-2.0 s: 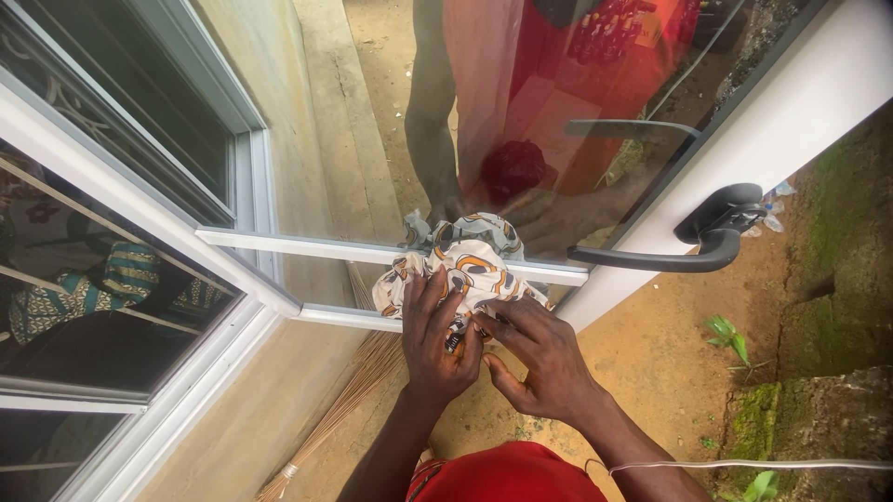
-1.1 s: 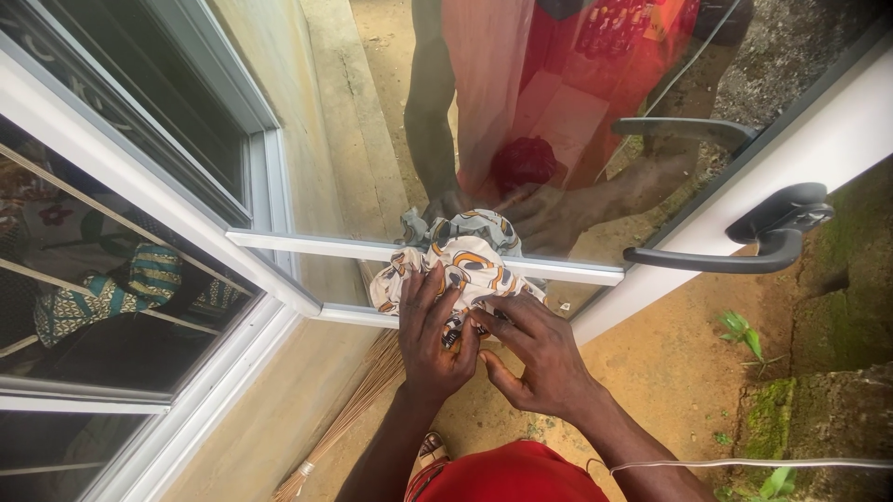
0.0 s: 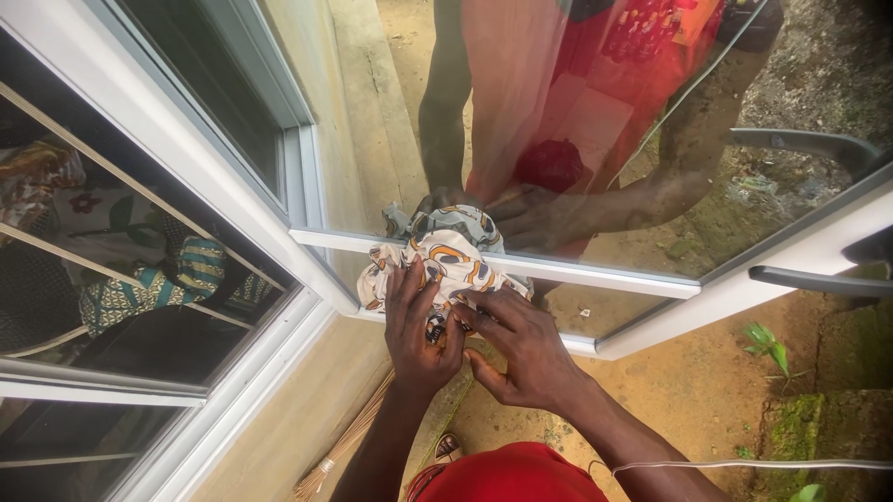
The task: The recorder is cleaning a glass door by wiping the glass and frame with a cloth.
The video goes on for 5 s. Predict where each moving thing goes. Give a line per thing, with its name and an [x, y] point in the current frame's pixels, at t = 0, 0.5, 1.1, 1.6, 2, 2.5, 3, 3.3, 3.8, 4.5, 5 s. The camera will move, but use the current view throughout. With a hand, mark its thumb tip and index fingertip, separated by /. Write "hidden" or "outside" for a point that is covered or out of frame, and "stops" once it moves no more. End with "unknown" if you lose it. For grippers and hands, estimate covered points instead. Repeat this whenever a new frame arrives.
white cloth with orange and dark pattern: [441, 272] [407, 265] [373, 255] [355, 242] [344, 209] [320, 147] [278, 57] [286, 15] outside [425, 28] [418, 97]
left hand: [453, 311]/[435, 281] [420, 303]/[398, 275] [392, 295]/[362, 266] [378, 286]/[350, 247] [361, 254]/[330, 207] [328, 223]/[288, 150] [308, 153]/[244, 78] [324, 118]/[247, 12] [381, 93]/outside [444, 132]/[432, 31] [435, 183]/[425, 102]
right hand: [473, 357]/[459, 308] [442, 349]/[425, 305] [412, 342]/[394, 296] [403, 340]/[380, 280] [390, 317]/[362, 247] [369, 280]/[327, 214] [344, 238]/[298, 161] [353, 204]/[301, 118] [403, 191]/[367, 98] [455, 226]/[438, 148] [453, 260]/[438, 192]

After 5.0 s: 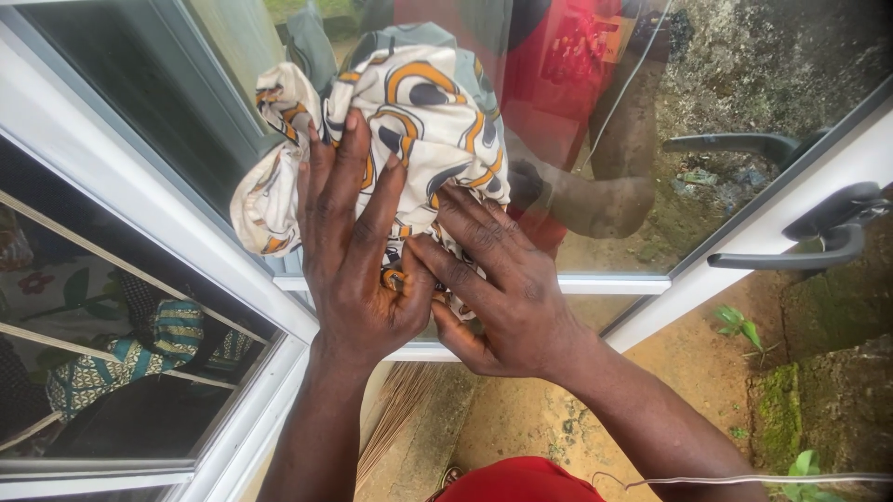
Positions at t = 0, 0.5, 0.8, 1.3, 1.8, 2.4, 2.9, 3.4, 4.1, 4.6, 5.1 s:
white cloth with orange and dark pattern: [391, 160] [381, 216] [391, 240] [410, 262] [433, 279] [463, 273] [466, 215] [475, 157] [511, 202] [519, 247] [525, 286]
left hand: [414, 232]/[396, 167] [407, 277]/[382, 223] [413, 294]/[386, 242] [428, 313]/[401, 268] [451, 328]/[428, 284] [476, 322]/[467, 275] [476, 300]/[469, 238] [461, 254]/[498, 190] [501, 273]/[544, 232] [508, 303]/[515, 261] [527, 333]/[528, 291]
right hand: [439, 299]/[417, 240] [432, 338]/[409, 282] [440, 351]/[417, 297] [456, 361]/[432, 314] [481, 369]/[457, 327] [500, 366]/[486, 321] [496, 334]/[485, 290] [483, 307]/[483, 252] [495, 344]/[513, 279] [522, 362]/[540, 313] [546, 384]/[557, 337]

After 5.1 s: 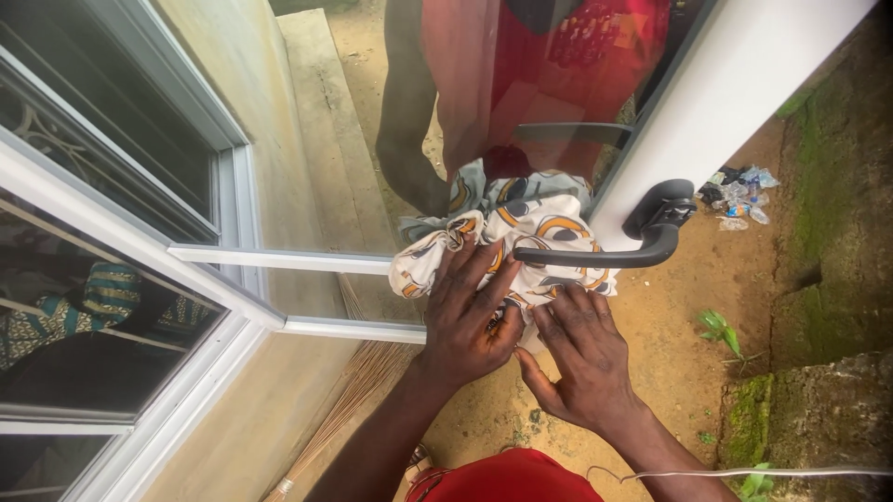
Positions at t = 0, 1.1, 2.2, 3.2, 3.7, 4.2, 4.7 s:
white cloth with orange and dark pattern: [509, 254] [453, 283] [336, 276] [287, 251] [294, 246] [313, 251] [373, 251]
left hand: [508, 303]/[513, 258] [464, 327]/[449, 284] [350, 318]/[301, 268] [304, 309]/[273, 261] [315, 303]/[280, 267] [338, 298]/[298, 255] [397, 296]/[361, 251]
right hand: [523, 355]/[538, 308] [484, 371]/[489, 324] [387, 361]/[363, 311] [345, 330]/[322, 304] [353, 326]/[325, 299] [380, 327]/[348, 287] [424, 340]/[407, 295]

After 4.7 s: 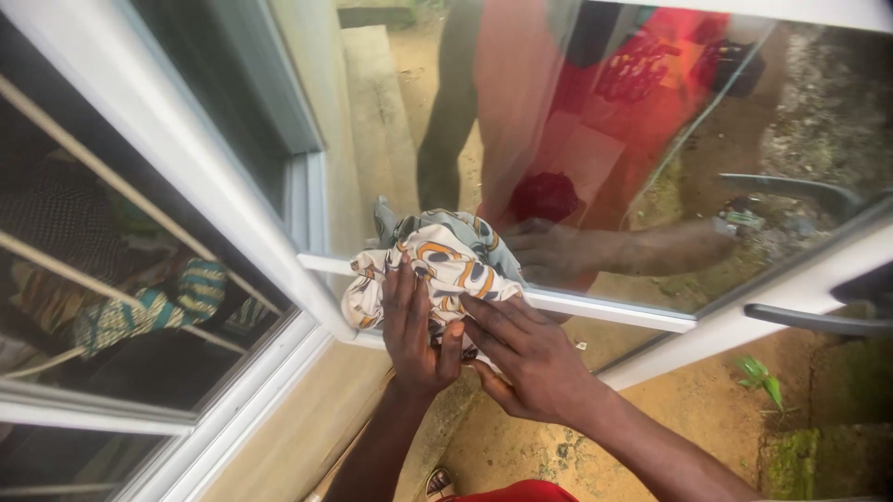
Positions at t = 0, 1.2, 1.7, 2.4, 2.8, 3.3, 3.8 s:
white cloth with orange and dark pattern: [435, 276] [609, 261] [608, 214] [668, 101] [652, 88] [620, 85] [570, 96]
left hand: [456, 323]/[422, 274] [620, 317]/[648, 272] [633, 272]/[669, 223] [716, 148]/[777, 86] [618, 190]/[711, 143] [587, 202]/[621, 91] [532, 201]/[522, 63]
right hand: [480, 370]/[466, 323] [587, 378]/[613, 333] [656, 403]/[664, 365] [603, 374]/[696, 219] [593, 318]/[695, 145] [552, 312]/[652, 140] [489, 311]/[584, 133]

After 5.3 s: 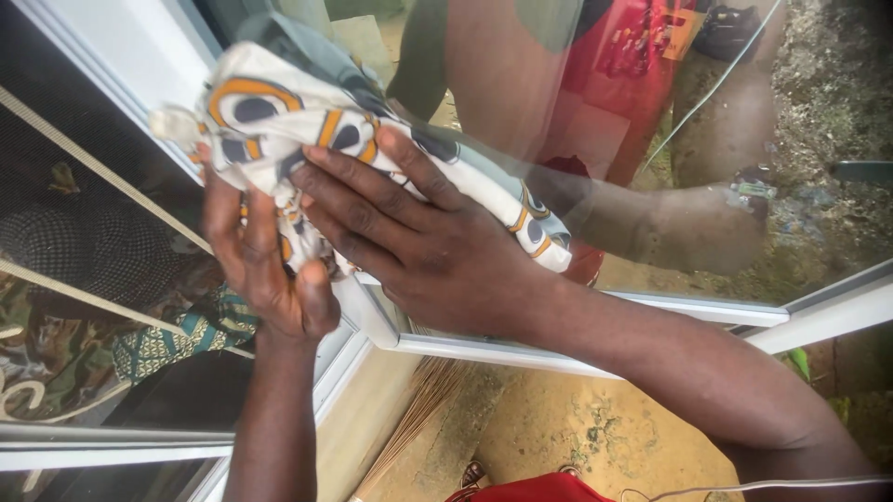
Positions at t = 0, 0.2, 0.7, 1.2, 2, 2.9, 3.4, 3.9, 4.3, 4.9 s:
white cloth with orange and dark pattern: [342, 160] [361, 191] [394, 252] [424, 286] [453, 311] [460, 332] [488, 335] [502, 322] [523, 291] [594, 282]
left hand: [317, 272]/[266, 176] [361, 272]/[290, 215] [380, 286]/[328, 260] [400, 299]/[360, 282] [428, 321]/[395, 306] [421, 349]/[395, 334] [455, 353]/[420, 333] [479, 332]/[437, 314] [521, 314]/[489, 289] [597, 315]/[614, 287]
right hand: [354, 244]/[322, 200] [362, 275]/[331, 225] [392, 317]/[359, 278] [417, 357]/[385, 334] [448, 375]/[417, 353] [455, 380]/[421, 362] [492, 386]/[457, 365] [520, 404]/[491, 374] [546, 395]/[527, 348] [600, 415]/[598, 359]

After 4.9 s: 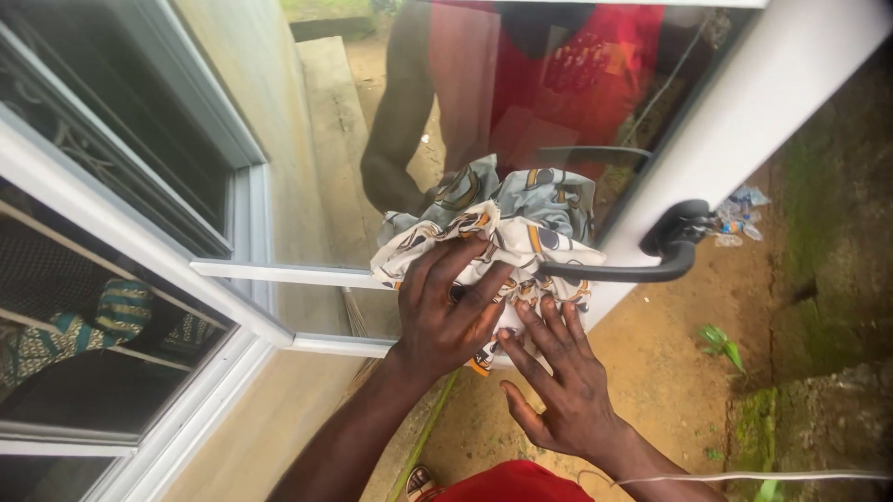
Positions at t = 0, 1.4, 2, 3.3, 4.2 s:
white cloth with orange and dark pattern: [495, 258] [485, 108] [503, 85] [321, 98] [197, 84]
left hand: [497, 290]/[506, 261] [528, 184]/[548, 106] [518, 169]/[513, 77] [363, 172]/[268, 87] [261, 159]/[123, 92]
right hand: [506, 386]/[501, 333] [558, 362]/[565, 316] [516, 265]/[610, 143] [401, 157]/[358, 59] [297, 127]/[180, 30]

